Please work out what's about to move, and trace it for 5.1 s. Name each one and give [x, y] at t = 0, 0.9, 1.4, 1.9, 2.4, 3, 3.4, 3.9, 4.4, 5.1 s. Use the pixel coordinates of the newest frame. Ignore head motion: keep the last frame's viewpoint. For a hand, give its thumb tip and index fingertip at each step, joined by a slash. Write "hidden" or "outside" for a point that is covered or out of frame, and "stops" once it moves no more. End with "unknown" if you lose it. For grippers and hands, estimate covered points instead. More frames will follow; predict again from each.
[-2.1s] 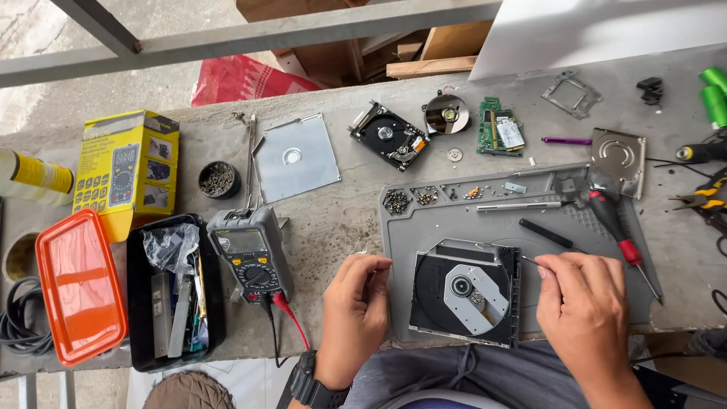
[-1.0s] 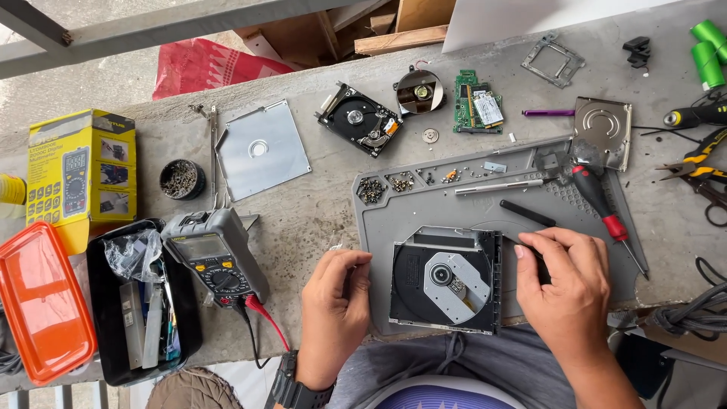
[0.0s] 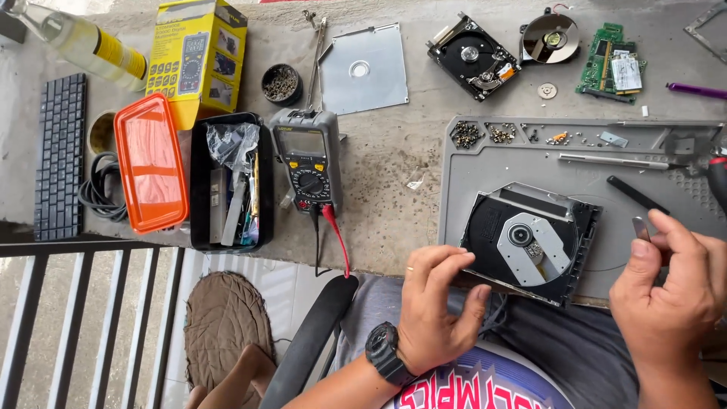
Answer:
slim black optical disc drive: [529, 244] [522, 243] [520, 240] stops
silver metal tweezers: [643, 231] [639, 304] [648, 303] [641, 287] [646, 236] [608, 229] stops
thin black precision screwdriver: [650, 204] [650, 204] [650, 204] [650, 204] [650, 204] [645, 203] [652, 194] [579, 189] [559, 199] [559, 190]
left hand: [482, 285]/[471, 257] [485, 292]/[515, 192] [503, 292]/[488, 185] [505, 289]/[471, 178] [501, 267]/[469, 194] [480, 243]/[470, 205] [475, 244]/[502, 217] [473, 248]/[505, 226] stops
right hand: [651, 237]/[658, 216] [621, 308]/[628, 295] [628, 301]/[647, 293] [616, 284]/[636, 274] [645, 249]/[635, 225] [654, 213]/[658, 195] [627, 210]/outside [569, 201]/[613, 164] [534, 205]/[566, 197] [538, 209]/[560, 200]

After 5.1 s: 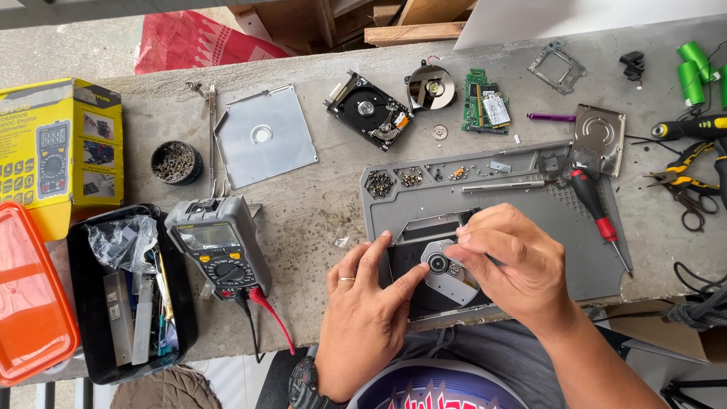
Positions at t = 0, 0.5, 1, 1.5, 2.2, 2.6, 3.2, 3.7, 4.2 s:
thin black precision screwdriver: [463, 231] [445, 238] [457, 234] [458, 228] [501, 212] [565, 196] [540, 208] [535, 213] [534, 224]
left hand: [401, 294]/[425, 266] [417, 262]/[423, 240] [449, 243]/[447, 240] [428, 241]/[437, 247] [451, 254]/[447, 239] [452, 222]/[436, 237] [439, 162]/[449, 168] [430, 220]/[434, 210] [439, 309]/[417, 242]
right hand: [450, 252]/[466, 244] [469, 250]/[453, 220] [456, 251]/[456, 223] [452, 246]/[454, 222] [473, 230]/[482, 207] [542, 216]/[545, 193] [545, 225]/[549, 208] [545, 230]/[547, 216] [541, 257]/[541, 245]

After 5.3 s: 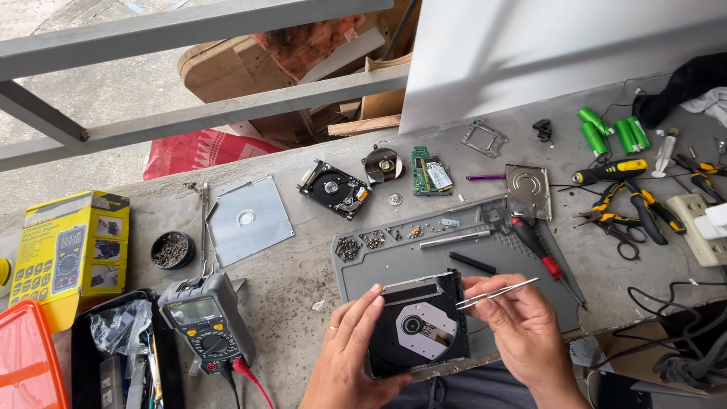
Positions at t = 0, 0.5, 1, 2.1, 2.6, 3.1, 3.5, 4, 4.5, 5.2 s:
slim black optical disc drive: [417, 325] [419, 313] [399, 314] [407, 330] [411, 327] [413, 319] [409, 318] [406, 323] [418, 311] [428, 309]
silver metal tweezers: [498, 292] [509, 313] [497, 366] [491, 353] [492, 339] [506, 330] [527, 339] [562, 331] [501, 319] [519, 332]
left hand: [414, 373]/[380, 299] [406, 355]/[365, 269] [356, 290]/[385, 278] [382, 301]/[392, 295] [385, 297]/[401, 293] [347, 293]/[391, 277] [330, 293]/[391, 275] [323, 293]/[388, 274] [334, 288]/[390, 270] [379, 308]/[393, 299]
right hand: [482, 304]/[479, 295] [492, 324]/[497, 316] [475, 378]/[481, 368] [467, 357]/[472, 357] [478, 354]/[492, 353] [490, 347]/[502, 341] [508, 353]/[517, 344] [553, 334]/[533, 345] [479, 331]/[462, 306] [487, 339]/[483, 312]

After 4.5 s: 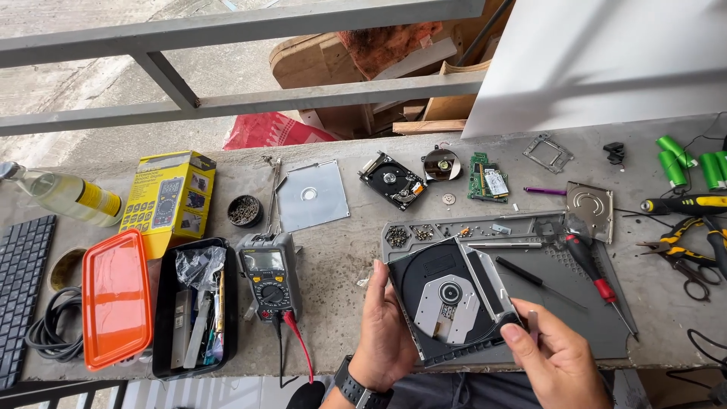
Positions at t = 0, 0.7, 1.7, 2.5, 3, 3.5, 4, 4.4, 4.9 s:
silver metal tweezers: [533, 328] [549, 343] [546, 344] [543, 345] stops
left hand: [378, 262]/[431, 257] [416, 288]/[429, 283] stops
right hand: [509, 330]/[495, 305] [516, 339]/[515, 313] [515, 341]/[514, 318] [511, 344]/[511, 321] stops

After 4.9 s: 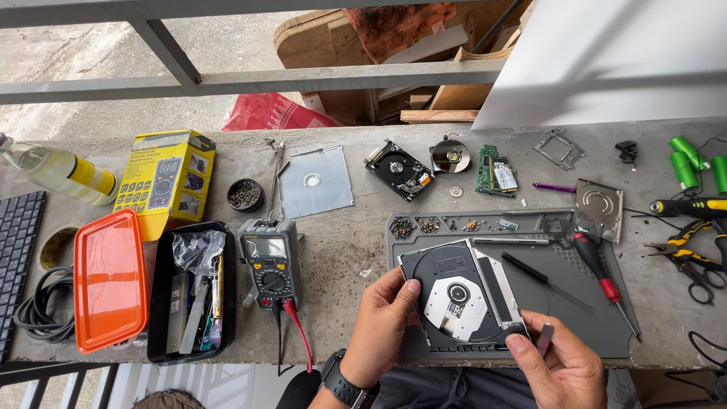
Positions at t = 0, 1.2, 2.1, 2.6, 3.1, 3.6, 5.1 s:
slim black optical disc drive: [461, 300] [463, 292] [436, 300] [443, 296] [445, 307] [445, 309] [370, 320]
silver metal tweezers: [543, 343] [540, 326] hidden hidden [532, 340] [534, 334] [451, 317]
left hand: [420, 282]/[431, 277] [422, 284]/[430, 280] [433, 294]/[421, 237] [443, 289]/[401, 236] [450, 340]/[369, 276] [445, 359]/[359, 299] [328, 363]/[288, 317]
right hand: [512, 340]/[512, 317] [516, 323]/[512, 306] [464, 365]/[464, 346] [462, 358]/[473, 338] [500, 327]/[504, 304] [505, 318]/[510, 298] [425, 314]/[422, 300]

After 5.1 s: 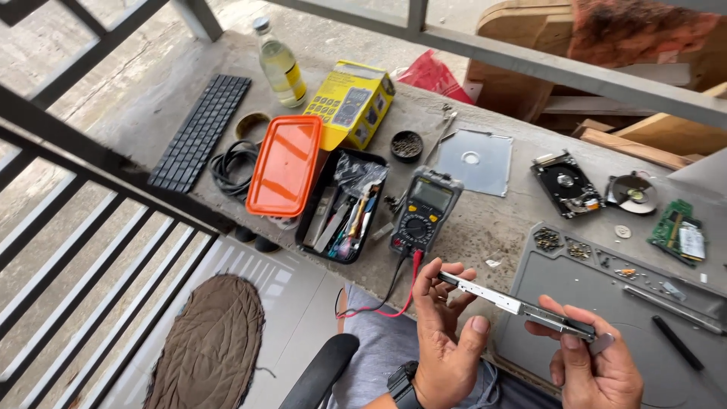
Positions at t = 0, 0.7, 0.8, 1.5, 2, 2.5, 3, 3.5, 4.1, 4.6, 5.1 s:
slim black optical disc drive: [515, 306] [568, 325] [570, 323] [602, 331] [581, 334] [580, 333] [585, 324] stops
silver metal tweezers: [598, 345] [649, 376] [652, 383] [685, 405] [650, 408] outside [667, 391] [672, 391] [674, 390] [665, 398] [672, 401]
left hand: [479, 320]/[441, 265] [524, 307]/[523, 285] [519, 300]/[522, 282] [552, 295]/[555, 275] [549, 276]/[550, 270] [543, 278]/[538, 260] [553, 307]/[538, 257] [549, 331]/[537, 254] [540, 334]/[540, 255] [549, 327]/[540, 255] [548, 327]/[537, 258]
right hand: [569, 329]/[565, 315] [616, 356]/[615, 337] [620, 364]/[623, 343] [653, 382]/[669, 360] [622, 388]/[637, 367] [617, 387]/[622, 370] [630, 380]/[633, 360] [637, 383]/[643, 361] [642, 381]/[643, 357] [636, 389]/[646, 366] [641, 393]/[641, 365]

